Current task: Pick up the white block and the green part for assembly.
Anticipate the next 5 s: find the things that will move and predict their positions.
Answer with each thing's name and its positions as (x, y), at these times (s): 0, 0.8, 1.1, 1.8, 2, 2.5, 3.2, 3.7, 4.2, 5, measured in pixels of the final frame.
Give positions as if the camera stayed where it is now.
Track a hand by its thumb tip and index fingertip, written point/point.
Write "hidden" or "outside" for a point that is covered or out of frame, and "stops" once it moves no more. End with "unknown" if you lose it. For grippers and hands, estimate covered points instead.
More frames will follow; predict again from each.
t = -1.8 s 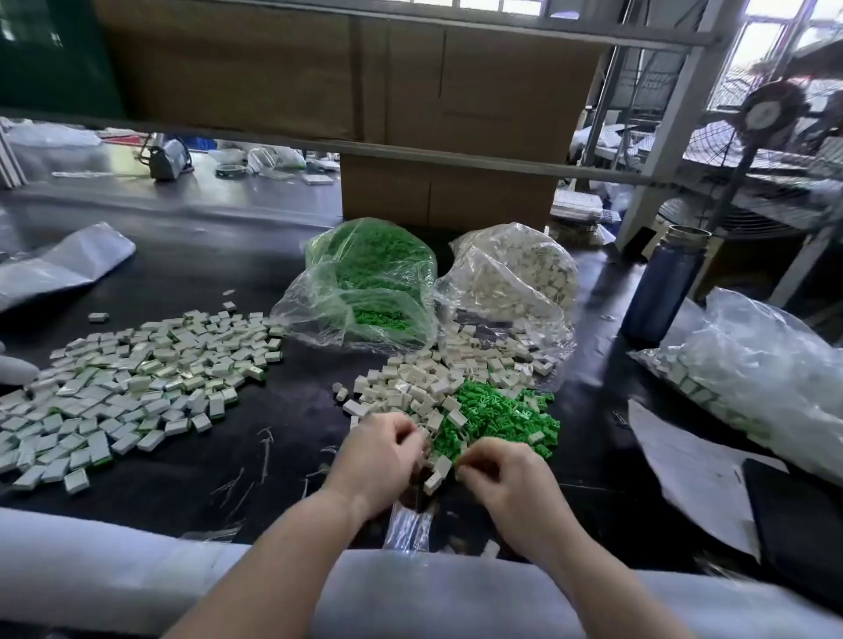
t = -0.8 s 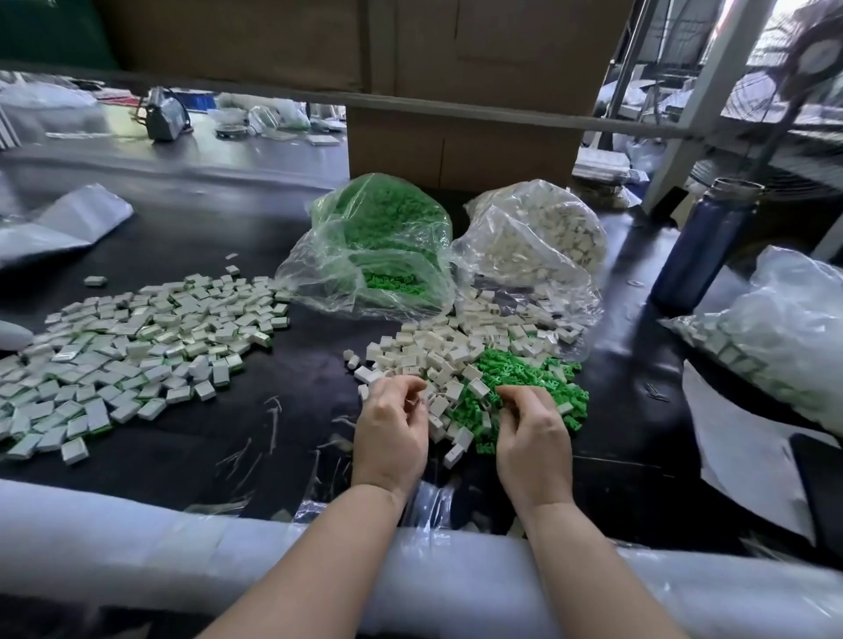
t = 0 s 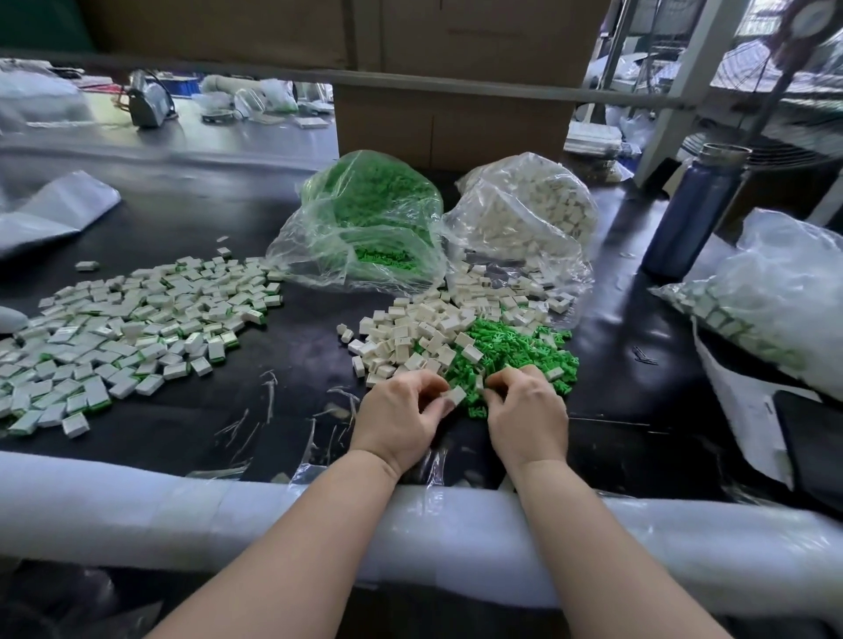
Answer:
small green plastic part: hidden (466, 380) (453, 387) (454, 394) (455, 396) (453, 394) (451, 389) (449, 390) (448, 390) (452, 396)
left hand: (452, 391)/(449, 381) (445, 388)/(455, 380) (448, 392)/(455, 377) (448, 397)/(458, 393) (448, 400)/(459, 398) (457, 403)/(461, 388) (446, 384)/(453, 383) (450, 399)/(457, 397) (450, 394)/(456, 392) (449, 394)/(458, 383)
right hand: (484, 380)/(484, 375) (463, 384)/(462, 368) (454, 389)/(450, 383) (452, 399)/(455, 393) (452, 403)/(456, 395) (453, 393)/(459, 388) (453, 385)/(452, 391) (449, 393)/(452, 404) (448, 392)/(442, 391) (448, 380)/(437, 383)

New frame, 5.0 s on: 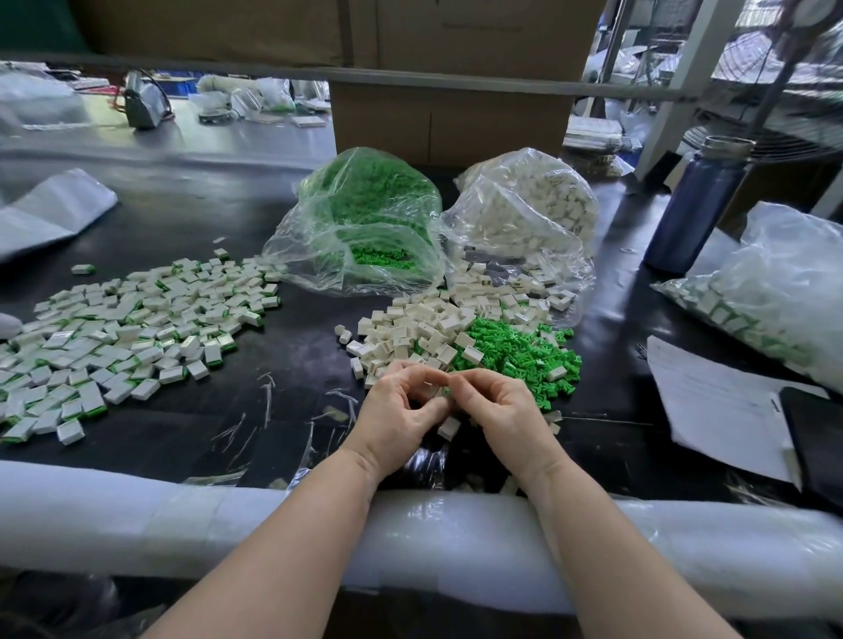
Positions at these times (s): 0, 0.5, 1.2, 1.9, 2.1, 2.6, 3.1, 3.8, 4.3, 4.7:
left hand: (449, 395)/(458, 384) (455, 409)/(461, 404) (462, 403)/(468, 391) (466, 411)/(467, 398) (466, 411)/(467, 398) (469, 411)/(469, 400) (469, 410)/(468, 400) (468, 410)/(468, 399) (470, 412)/(469, 398) (470, 402)/(469, 391)
right hand: (448, 381)/(436, 384) (482, 371)/(471, 392) (442, 386)/(436, 405) (445, 392)/(440, 407) (447, 393)/(441, 409) (448, 393)/(442, 407) (448, 394)/(440, 405) (449, 392)/(441, 406) (451, 394)/(444, 409) (448, 381)/(442, 403)

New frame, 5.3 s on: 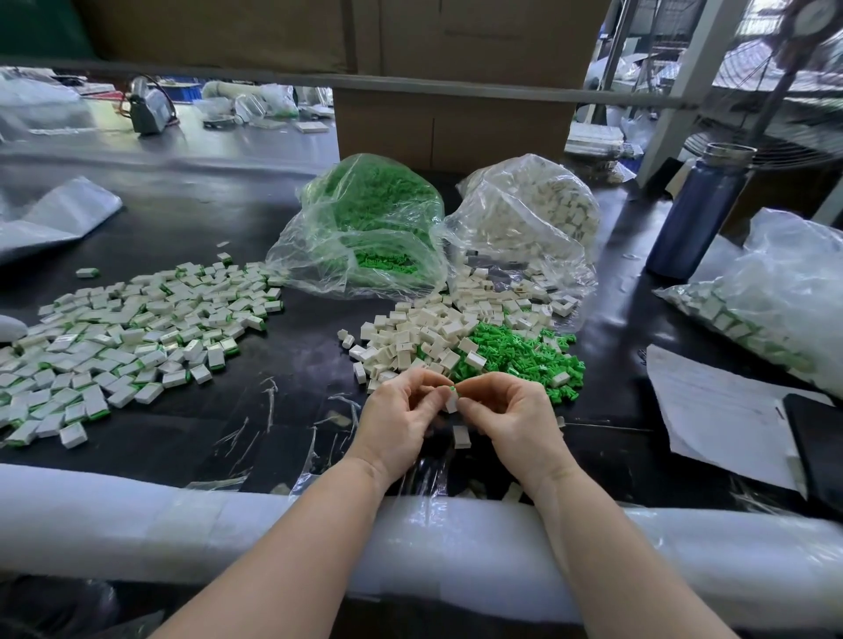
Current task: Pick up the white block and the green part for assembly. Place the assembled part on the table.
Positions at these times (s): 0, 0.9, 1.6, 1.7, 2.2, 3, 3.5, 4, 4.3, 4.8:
white plastic block: (450, 399) (374, 377) (359, 387) (356, 388) (346, 394) stops
small green plastic part: (453, 387) hidden hidden hidden (353, 405) stops
white plastic block: (461, 436) (461, 436) (461, 436) (461, 436) (461, 436) (451, 394) (452, 397) (453, 403) stops
small green plastic part: hidden hidden hidden hidden hidden (469, 385) (468, 384) (461, 400) stops
left hand: (449, 390)/(457, 388) (387, 364)/(392, 354) (349, 399)/(360, 372) (360, 387)/(363, 368) (458, 431)/(484, 423) (459, 402)/(457, 391) (456, 401)/(456, 393) (457, 403)/(460, 398) (453, 401)/(454, 396) (453, 405)/(461, 404)
right hand: (451, 401)/(450, 394) (468, 388)/(466, 388) (472, 390)/(471, 394) (472, 390)/(470, 394) (481, 395)/(475, 390) (470, 385)/(459, 375) (464, 387)/(463, 378) (459, 394)/(463, 395) (456, 394)/(459, 394) (456, 406)/(461, 404)

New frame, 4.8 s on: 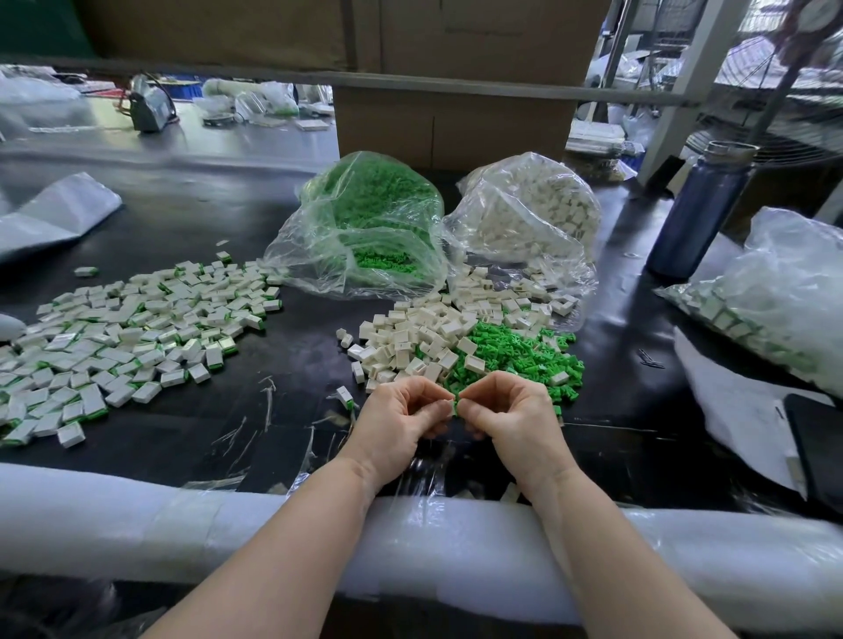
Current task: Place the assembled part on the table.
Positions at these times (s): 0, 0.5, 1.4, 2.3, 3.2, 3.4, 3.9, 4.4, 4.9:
left hand: (452, 405)/(459, 404) (455, 409)/(463, 408) (453, 404)/(460, 411) (458, 401)/(468, 396) (464, 404)/(470, 397) (467, 407)/(473, 401) (462, 415)/(474, 408) stops
right hand: (454, 406)/(459, 404) (453, 412)/(465, 406) (456, 398)/(458, 410) (452, 395)/(457, 401) (451, 387)/(437, 408) (446, 390)/(436, 405) (444, 398)/(437, 408) (446, 401)/(441, 412) (448, 398)/(442, 413)

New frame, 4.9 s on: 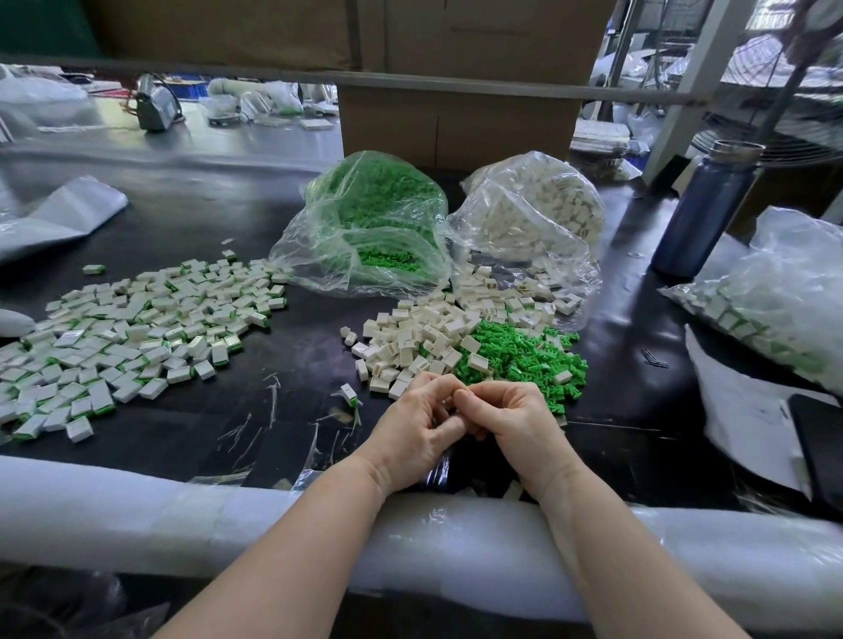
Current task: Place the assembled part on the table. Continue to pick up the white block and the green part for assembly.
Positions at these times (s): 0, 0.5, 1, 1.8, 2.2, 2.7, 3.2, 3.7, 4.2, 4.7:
white plastic block: (449, 407) (448, 402) (450, 400) hidden hidden (317, 392) stops
small green plastic part: hidden hidden (457, 397) hidden hidden (313, 400) stops
white plastic block: hidden hidden hidden hidden hidden hidden (412, 388) (449, 394) (453, 402) (452, 403)
left hand: (467, 415)/(476, 409) (470, 404)/(476, 400) (464, 399)/(465, 396) (350, 372)/(349, 369) (326, 403)/(344, 373) (419, 379)/(402, 361) (426, 383)/(427, 365) (454, 402)/(456, 401) (457, 405)/(461, 393) (457, 404)/(460, 394)
right hand: (451, 395)/(445, 411) (450, 385)/(441, 402) (457, 389)/(459, 394) (473, 385)/(475, 393) (477, 383)/(481, 393) (458, 397)/(458, 384) (458, 398)/(459, 392) (462, 400)/(458, 389) (471, 386)/(461, 380) (462, 391)/(466, 391)

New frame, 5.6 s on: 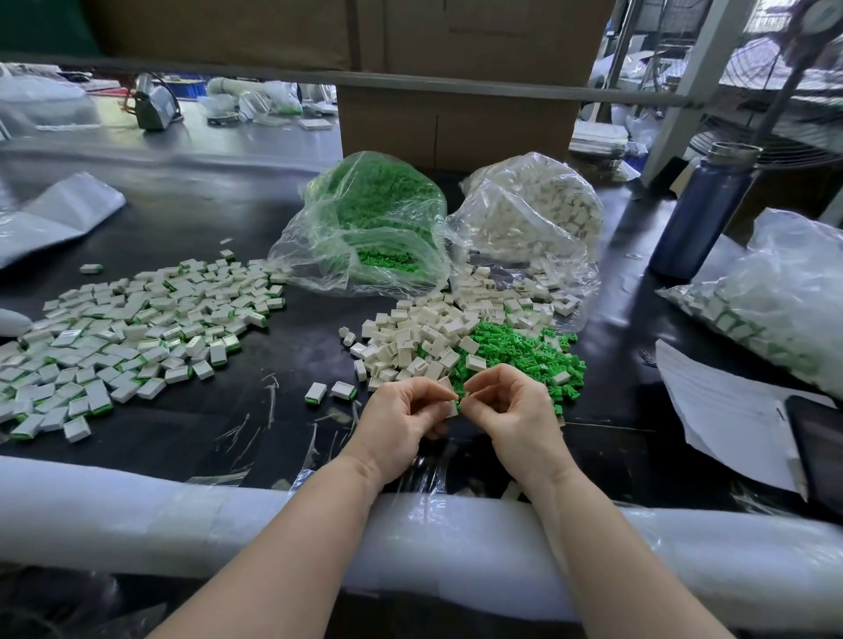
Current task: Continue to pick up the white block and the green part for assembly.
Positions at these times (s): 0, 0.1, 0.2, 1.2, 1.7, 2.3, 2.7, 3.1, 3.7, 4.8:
right hand: (459, 402)/(463, 392) (458, 405)/(462, 396) (458, 408)/(463, 401) (459, 394)/(459, 393) (454, 396)/(457, 405) (456, 391)/(456, 401) (448, 397)/(455, 403) (452, 381)/(440, 392) (448, 396)/(442, 415) (450, 396)/(444, 414)

